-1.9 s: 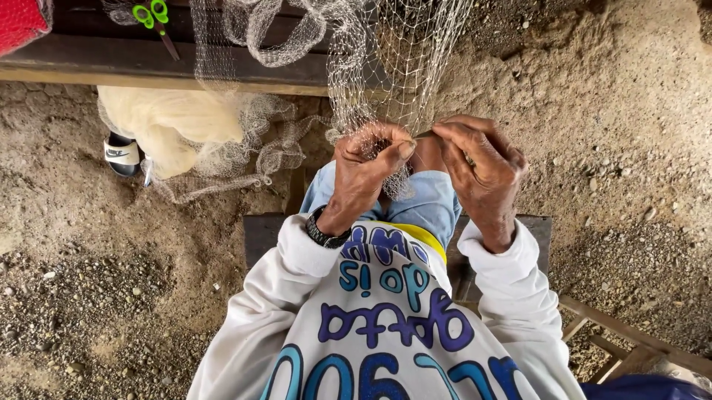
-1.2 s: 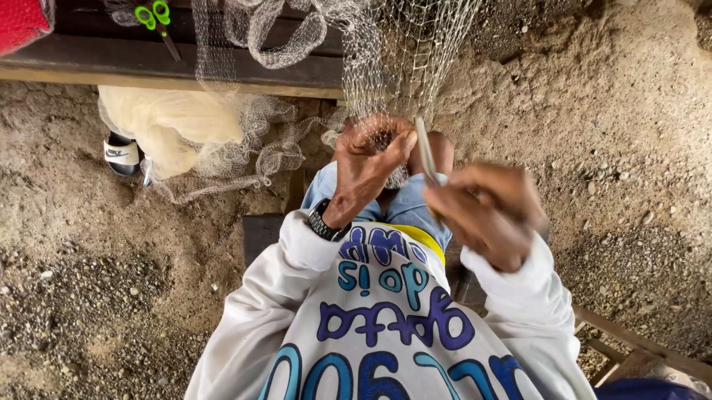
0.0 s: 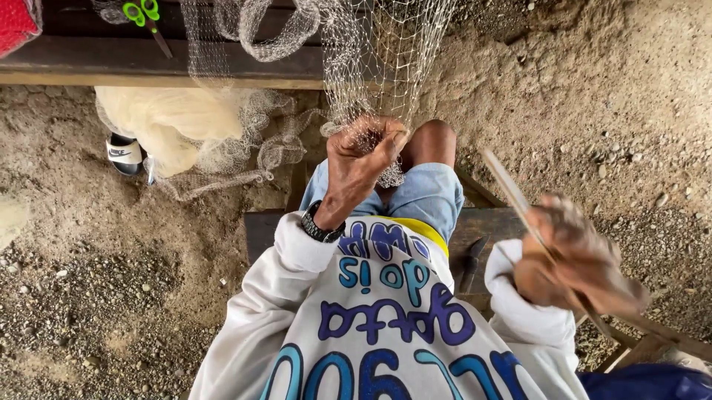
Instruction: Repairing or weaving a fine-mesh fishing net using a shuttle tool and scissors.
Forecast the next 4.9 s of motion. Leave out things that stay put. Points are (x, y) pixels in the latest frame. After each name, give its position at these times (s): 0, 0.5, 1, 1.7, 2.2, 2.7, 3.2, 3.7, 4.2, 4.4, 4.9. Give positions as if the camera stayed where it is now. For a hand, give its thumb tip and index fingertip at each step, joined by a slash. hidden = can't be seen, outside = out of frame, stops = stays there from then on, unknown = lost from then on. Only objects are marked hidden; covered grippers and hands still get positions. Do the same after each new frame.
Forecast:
fine-mesh fishing net: (375, 78) (379, 83) (386, 88) (391, 86) (388, 86) (383, 88) (383, 92) (379, 93) (373, 88) (371, 88) (380, 87)
slim netting shuttle: (545, 244) (488, 262) (448, 275) (462, 261) (475, 261) (468, 263) (455, 221) (443, 177) (430, 132) (426, 136) (410, 122)
left hand: (393, 138)/(394, 119) (366, 142)/(392, 138) (388, 154)/(393, 150) (405, 140)/(409, 127) (420, 150)/(406, 145) (356, 130)/(379, 124) (359, 135)/(380, 126) (360, 126)/(361, 108) (398, 161)/(394, 146) (399, 159)/(394, 140) (406, 150)/(405, 134)
right hand: (558, 281)/(536, 266) (420, 260)/(414, 249) (447, 253)/(436, 242) (466, 242)/(454, 230) (481, 245)/(469, 233) (474, 250)/(462, 238) (433, 252)/(427, 243) (442, 239)/(429, 230) (436, 126)/(434, 125) (431, 131)/(425, 129) (422, 154)/(414, 141)

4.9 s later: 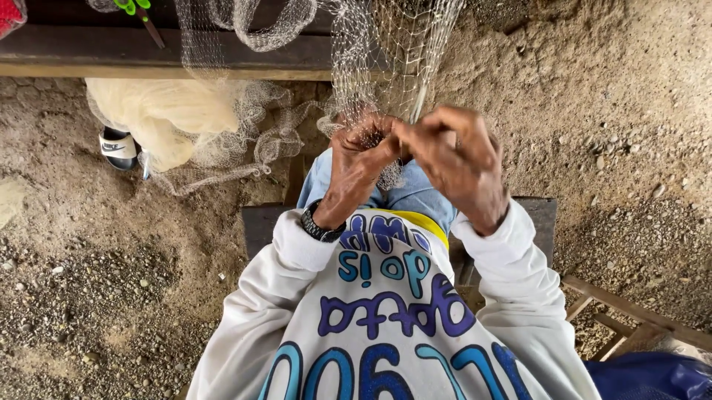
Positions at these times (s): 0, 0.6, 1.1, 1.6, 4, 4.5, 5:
fine-mesh fishing net: (384, 76) (387, 79) (386, 80) (384, 81) (390, 81) (398, 74) (403, 74)
slim netting shuttle: (416, 111) (419, 212) (452, 163) (447, 154) (622, 257) (646, 255) (627, 251)
left hand: (410, 141)/(409, 124) (342, 132)/(400, 134) (347, 135)/(400, 135) (351, 139)/(398, 135) (399, 154)/(406, 153) (364, 145)/(395, 122) (423, 142)/(433, 144)
right hand: (428, 144)/(420, 131) (431, 185)/(423, 175) (453, 161)/(449, 151) (457, 144)/(450, 135) outside/(683, 272) outside (680, 255)/(671, 242)

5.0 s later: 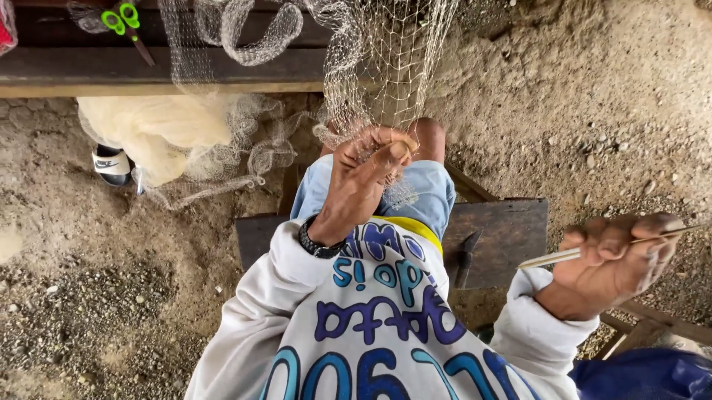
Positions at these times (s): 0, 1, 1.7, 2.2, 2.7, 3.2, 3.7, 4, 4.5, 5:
fine-mesh fishing net: (378, 83) (376, 96) (387, 96) (386, 94) (379, 95) (380, 94) (382, 92) (380, 93) stops
slim netting shuttle: (606, 247) hidden (439, 175) (415, 180) (426, 251) (438, 189) hidden hidden hidden hidden
left hand: (401, 148)/(412, 150) (390, 166)/(403, 159) (399, 165)/(413, 154) (402, 162)/(418, 158) (396, 167)/(412, 158) (399, 160)/(411, 151) (391, 162)/(416, 149) (409, 177)/(412, 157) (419, 165)/(407, 145) (380, 153)/(406, 151)
right hand: (657, 248)/(647, 236) (461, 215)/(451, 213) (446, 175)/(443, 167) (377, 241)/(365, 243) (356, 331)/(353, 324) (444, 204)/(437, 187) (395, 237)/(389, 222) (381, 268)/(356, 239) (406, 237)/(388, 228) (477, 244)/(481, 223)

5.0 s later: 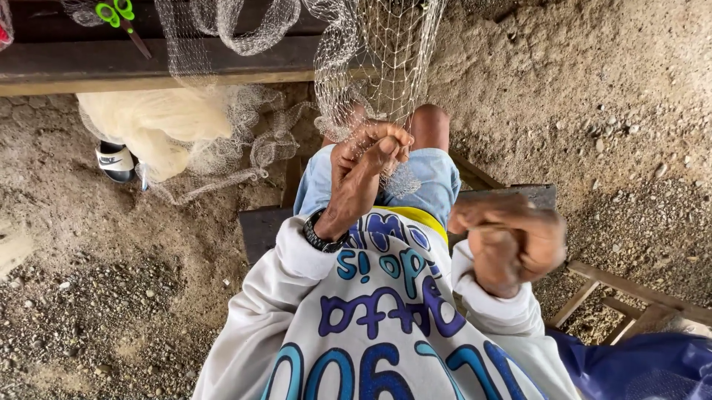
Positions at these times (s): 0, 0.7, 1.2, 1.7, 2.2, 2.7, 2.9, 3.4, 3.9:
slim netting shuttle: hidden (447, 168) (488, 231) (471, 205) (459, 172) (478, 169) (480, 173) (476, 171) (464, 174)
left hand: (378, 144)/(406, 141) (392, 146)/(408, 133) (412, 156)/(410, 130) (409, 148)/(403, 132) (411, 149)/(421, 135) (419, 174)/(424, 143) (421, 163)/(422, 130) (406, 155)/(419, 149) (407, 154)/(417, 146)
right hand: (479, 234)/(483, 214) (455, 185)/(452, 171) (466, 228)/(458, 216) (479, 198)/(475, 187) (419, 158)/(426, 147) (443, 144)/(439, 141) (437, 152)/(438, 147) (436, 155)/(432, 152) (423, 161)/(419, 158)

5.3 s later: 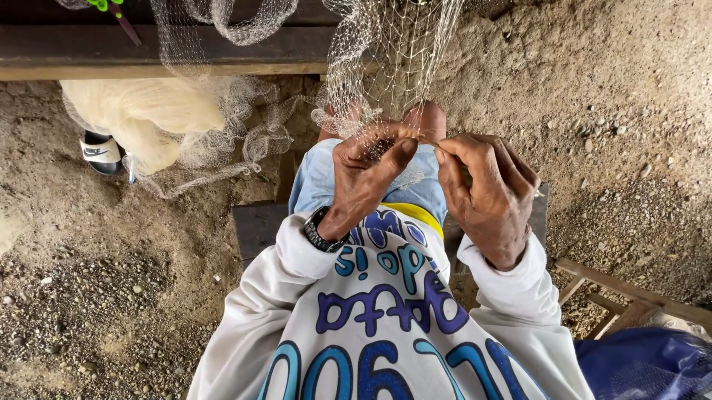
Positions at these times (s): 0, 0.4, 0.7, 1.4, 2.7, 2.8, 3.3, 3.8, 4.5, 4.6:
slim netting shuttle: (467, 164) (462, 178) (474, 193) (451, 260) (459, 163) (459, 144) (461, 152) (451, 150) stops
left hand: (418, 147)/(422, 142) (422, 146)/(425, 141) (411, 137)/(420, 137) (409, 147)/(408, 131) (402, 140)/(410, 127) (400, 141)/(408, 126) (402, 142)/(410, 121) (402, 142)/(410, 121) (402, 146)/(409, 129) (401, 146)/(410, 130)
right hand: (435, 150)/(437, 146) (432, 169)/(430, 159) (414, 198)/(412, 188) (419, 280)/(426, 277) (463, 160)/(468, 141) (464, 152)/(467, 138) (446, 143)/(443, 137) (435, 144)/(434, 133) stops

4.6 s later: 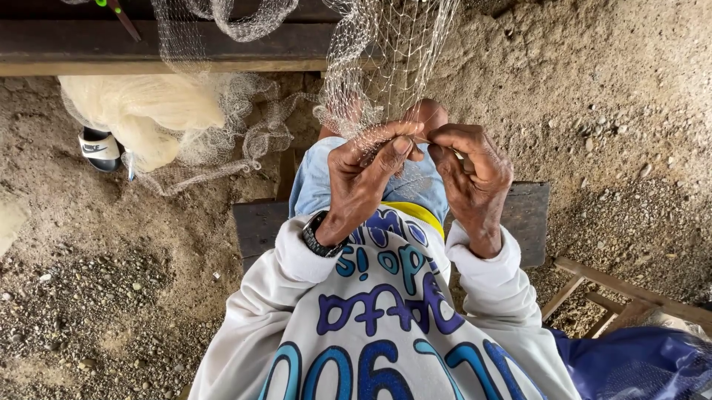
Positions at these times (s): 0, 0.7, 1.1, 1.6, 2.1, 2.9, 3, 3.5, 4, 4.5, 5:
fine-mesh fishing net: (382, 78) (384, 78) (385, 78) (389, 78) (396, 79) (395, 78) (395, 78) (398, 78) (392, 76) (387, 73) (388, 71)
slim netting shuttle: (456, 153) (444, 150) (447, 148) (456, 144) (451, 163) (451, 154) (451, 154) (455, 162) (420, 137) stops
left hand: (404, 147)/(413, 130) (409, 146)/(418, 133) (414, 143)/(421, 131) (418, 144)/(425, 137) (417, 142)/(421, 132) (420, 144)/(428, 133) (420, 144)/(428, 133) (425, 145)/(430, 136) (408, 141)/(410, 134) (407, 138)/(411, 130) (397, 136)/(405, 125)
right hand: (437, 145)/(436, 135) (427, 147)/(429, 138) (441, 145)/(437, 136) (437, 135)/(439, 136) (440, 141)/(438, 140) (430, 145)/(433, 143) (429, 148)/(433, 144) (429, 145)/(431, 133) (438, 167)/(443, 157) (447, 160)/(447, 146) (481, 174)/(479, 138)

